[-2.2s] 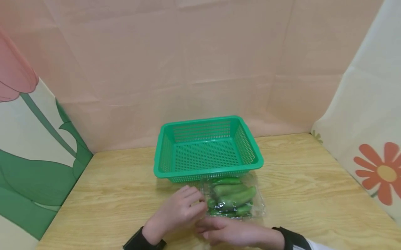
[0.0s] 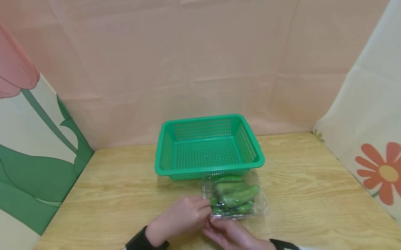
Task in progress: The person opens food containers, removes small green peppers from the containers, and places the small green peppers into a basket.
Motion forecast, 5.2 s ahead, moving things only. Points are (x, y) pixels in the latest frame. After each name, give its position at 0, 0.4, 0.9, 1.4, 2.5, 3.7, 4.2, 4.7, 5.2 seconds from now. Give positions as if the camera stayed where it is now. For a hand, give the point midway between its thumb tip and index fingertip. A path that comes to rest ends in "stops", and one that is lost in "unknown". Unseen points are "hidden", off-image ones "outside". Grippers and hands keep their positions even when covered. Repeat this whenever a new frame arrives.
left hand: (219, 216) (219, 216) (217, 215) (219, 216) (272, 210) (281, 211) (280, 208) (279, 204) (280, 204)
right hand: (217, 217) (218, 218) (218, 218) (225, 224) (274, 217) (281, 205) (280, 206) unknown

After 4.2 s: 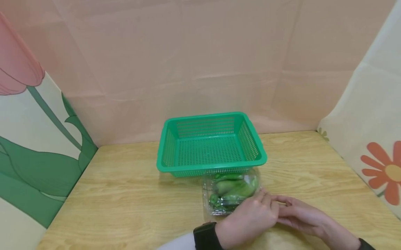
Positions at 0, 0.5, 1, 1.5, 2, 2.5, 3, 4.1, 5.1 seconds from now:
clear plastic clamshell container: (233, 192) (233, 191) (234, 192) (234, 191) (234, 191) (237, 192) (247, 195) (261, 214) (250, 210)
left hand: (281, 206) (281, 203) (282, 202) (284, 203) (270, 199) (262, 200) (273, 201) (262, 182) (213, 194)

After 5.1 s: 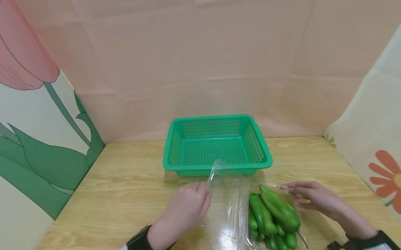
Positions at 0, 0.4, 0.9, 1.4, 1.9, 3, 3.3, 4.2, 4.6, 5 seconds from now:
clear plastic clamshell container: (254, 212) (244, 211) (234, 212) (225, 210) (222, 207) stops
left hand: (218, 195) (203, 200) (188, 206) (182, 209) (180, 203) (187, 208) (188, 207) (218, 211) (231, 222) (233, 227)
right hand: (295, 189) (283, 183) (272, 180) (266, 176) (265, 176) (265, 175) (264, 174) (271, 177) (267, 178) (263, 180)

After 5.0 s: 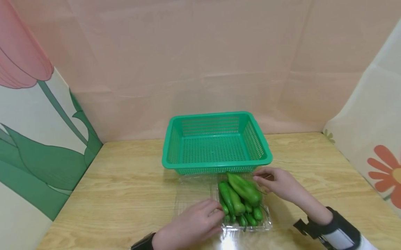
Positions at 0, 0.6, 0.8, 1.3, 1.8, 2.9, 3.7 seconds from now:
large light green pepper: (245, 190) (245, 190) (244, 189) (244, 189) (245, 189) (228, 168) (203, 136)
right hand: (263, 177) (258, 181) (256, 182) (255, 185) (255, 185) (242, 165) (215, 136)

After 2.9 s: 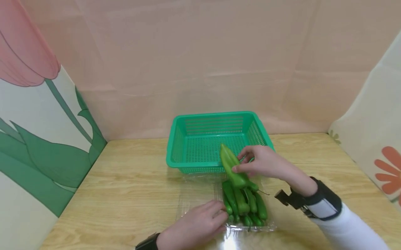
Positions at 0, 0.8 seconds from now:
large light green pepper: (234, 167) (208, 135)
right hand: (246, 165) (219, 135)

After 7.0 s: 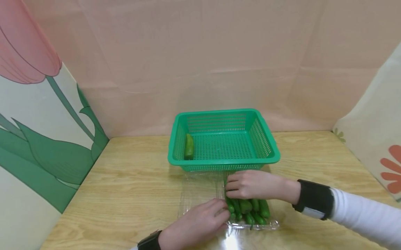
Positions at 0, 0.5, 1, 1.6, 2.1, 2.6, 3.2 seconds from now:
slender curved green pepper: (235, 203) (234, 201) (232, 199) (228, 192) (221, 171) (216, 158) (204, 137)
right hand: (241, 194) (243, 190) (246, 187) (241, 189) (233, 173) (229, 163) (217, 142)

